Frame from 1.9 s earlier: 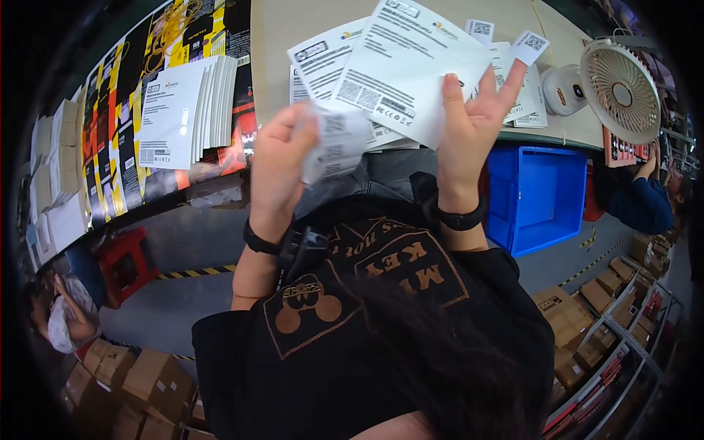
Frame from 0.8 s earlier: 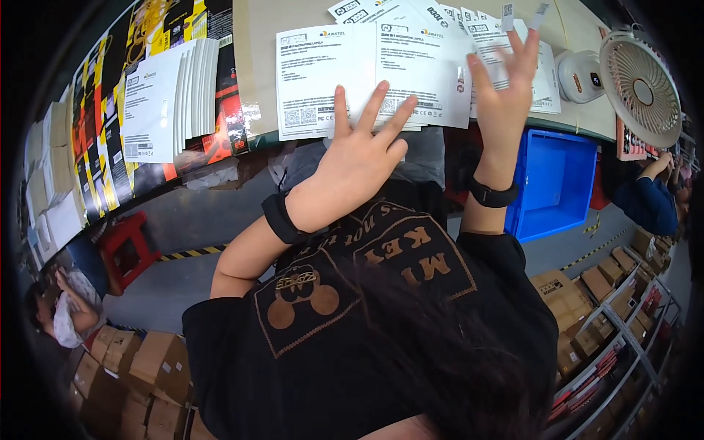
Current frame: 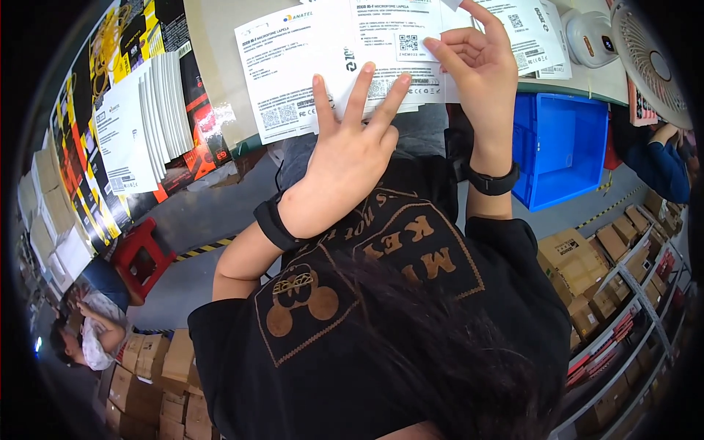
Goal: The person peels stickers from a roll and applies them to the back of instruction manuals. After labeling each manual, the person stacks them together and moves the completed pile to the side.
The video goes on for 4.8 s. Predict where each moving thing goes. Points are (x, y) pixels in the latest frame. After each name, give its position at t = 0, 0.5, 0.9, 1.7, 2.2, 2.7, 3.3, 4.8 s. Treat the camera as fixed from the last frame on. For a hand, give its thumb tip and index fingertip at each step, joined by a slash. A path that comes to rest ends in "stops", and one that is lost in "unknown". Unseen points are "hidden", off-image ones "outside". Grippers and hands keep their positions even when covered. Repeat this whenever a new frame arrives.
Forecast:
strip of QR code stickers: hidden hidden hidden hidden hidden hidden (282, 116) (425, 59)
white instruction manual: (403, 51) (403, 51) (403, 51) (403, 51) (403, 51) (403, 51) (403, 51) (500, 10)
stack of white manuals with QR labels: (324, 57) (324, 57) (324, 57) (324, 57) (324, 57) (324, 57) (324, 57) outside
small QR code sticker: (410, 45) (407, 41) (411, 40) (411, 40) (411, 40) (411, 40) (411, 40) (457, 11)
small QR code sticker: (452, 3) hidden hidden (292, 70) (288, 67) (288, 67) (288, 67) hidden
left hand: (372, 142)/(369, 143) (370, 142)/(368, 142) (372, 143)/(369, 144) (376, 144)/(385, 121) (382, 141)/(401, 113) (380, 151)/(388, 142) (230, 111)/(241, 86) (398, 20)/(410, 20)
right hand: (427, 46)/(451, 3) (412, 41)/outside (437, 31)/outside (314, 61)/(321, 53) (301, 71)/(343, 47) (466, 14)/(494, 1) (511, 25)/(550, 31) (483, 44)/(501, 21)

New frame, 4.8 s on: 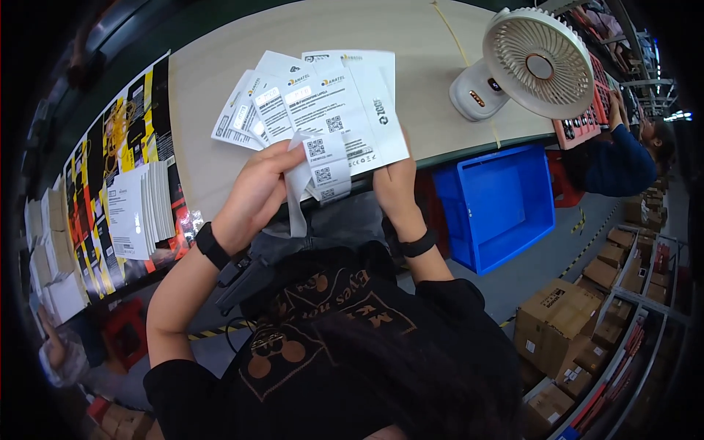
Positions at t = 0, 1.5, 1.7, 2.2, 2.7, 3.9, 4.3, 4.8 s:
strip of QR code stickers: (323, 168) (241, 188) (236, 193) (267, 179) (253, 187) (254, 216) (314, 236) (272, 209)
stack of white manuals with QR labels: (313, 104) (253, 100) (254, 104) (262, 99) (247, 119) (259, 147) (259, 144) (249, 152)
left hand: (296, 144)/(312, 139) (216, 164)/(222, 151) (211, 172)/(219, 159) (241, 155)/(256, 140) (221, 169)/(237, 154) (234, 207)/(242, 197) (290, 221)/(296, 219) (257, 193)/(261, 185)
right hand: (374, 141)/(390, 114) (307, 151)/(327, 47) (308, 153)/(330, 44) (267, 139)/(310, 29) (259, 148)/(295, 50) (269, 185)/(294, 104) (274, 178)/(292, 111) (268, 178)/(289, 114)

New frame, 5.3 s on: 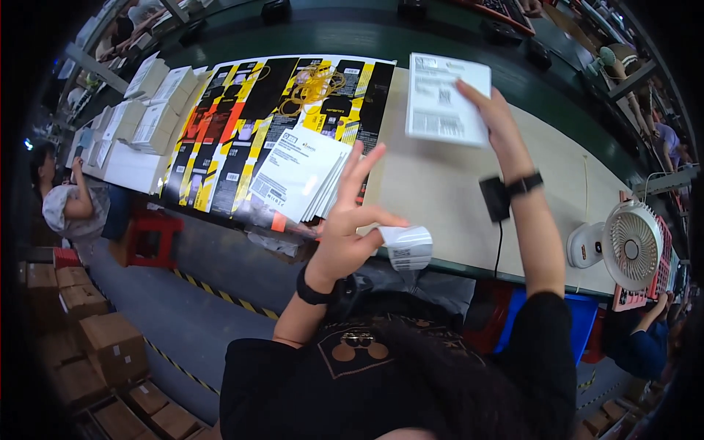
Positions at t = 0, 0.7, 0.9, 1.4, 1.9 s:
strip of QR code stickers: (408, 246) (264, 191) (300, 199) (413, 236) (453, 256)
stack of white manuals with QR labels: (448, 100) (428, 85) (428, 85) hidden hidden
stack of white manuals: (301, 176) (310, 176) (332, 174) (415, 205) (450, 218)
left hand: (385, 225)/(402, 223) (272, 164)/(278, 165) (302, 178)/(305, 178) (398, 219)/(400, 214) (439, 263)/(457, 241)
right hand: (456, 87)/(460, 87) (434, 107)/(435, 94) (381, 168)/(385, 156) (474, 219)/(481, 196) (463, 264)/(460, 244)

